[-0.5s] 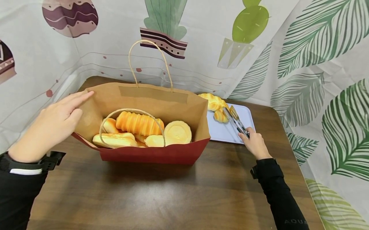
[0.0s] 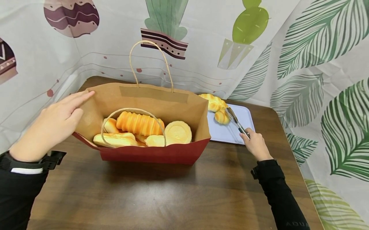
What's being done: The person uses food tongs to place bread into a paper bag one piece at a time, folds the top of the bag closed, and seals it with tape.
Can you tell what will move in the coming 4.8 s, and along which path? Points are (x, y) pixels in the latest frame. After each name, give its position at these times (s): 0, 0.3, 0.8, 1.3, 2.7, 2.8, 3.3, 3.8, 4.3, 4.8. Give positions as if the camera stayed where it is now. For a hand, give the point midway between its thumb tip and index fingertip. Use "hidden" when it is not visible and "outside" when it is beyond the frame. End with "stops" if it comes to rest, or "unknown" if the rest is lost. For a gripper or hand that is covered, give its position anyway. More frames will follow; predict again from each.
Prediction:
metal food tongs: (238, 123) (239, 124) (243, 123) (250, 123) (212, 129) (212, 130) (225, 120) (235, 111) (231, 132) (226, 131)
small round croissant: (223, 116) (223, 116) (223, 112) (223, 107) (179, 121) (180, 123) (187, 138) stops
right hand: (240, 135) (241, 135) (245, 135) (252, 138) (224, 145) (225, 145) (234, 136) (238, 125) (226, 134) (220, 132)

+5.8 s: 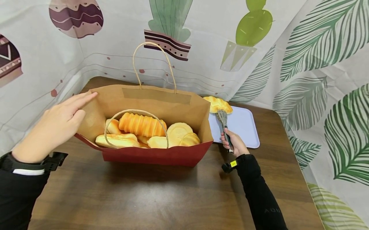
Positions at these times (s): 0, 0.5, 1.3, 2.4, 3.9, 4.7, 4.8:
metal food tongs: (225, 130) (236, 133) (253, 145) (197, 158) (263, 137) (270, 144) (270, 144)
long pointed yellow bread: (218, 105) (222, 101) (228, 91) (134, 133) stops
right hand: (221, 131) (232, 135) (251, 154) (202, 167) (255, 138) (268, 150) (268, 150)

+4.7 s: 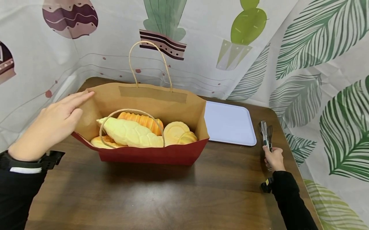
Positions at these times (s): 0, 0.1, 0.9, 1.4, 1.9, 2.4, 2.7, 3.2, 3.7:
long pointed yellow bread: (130, 133) (130, 133) (130, 133) (130, 133) (130, 133) (123, 125) (117, 119) (113, 99) hidden
red paper bag: (143, 127) (143, 127) (143, 127) (143, 127) (143, 127) (138, 124) (129, 119) (128, 104) hidden
left hand: (86, 97) (85, 97) (84, 98) (84, 99) (93, 129) (101, 141) (93, 139) (94, 122) unknown
right hand: (265, 148) (265, 148) (261, 145) (213, 150) (192, 157) (184, 154) (179, 148) (177, 134) unknown

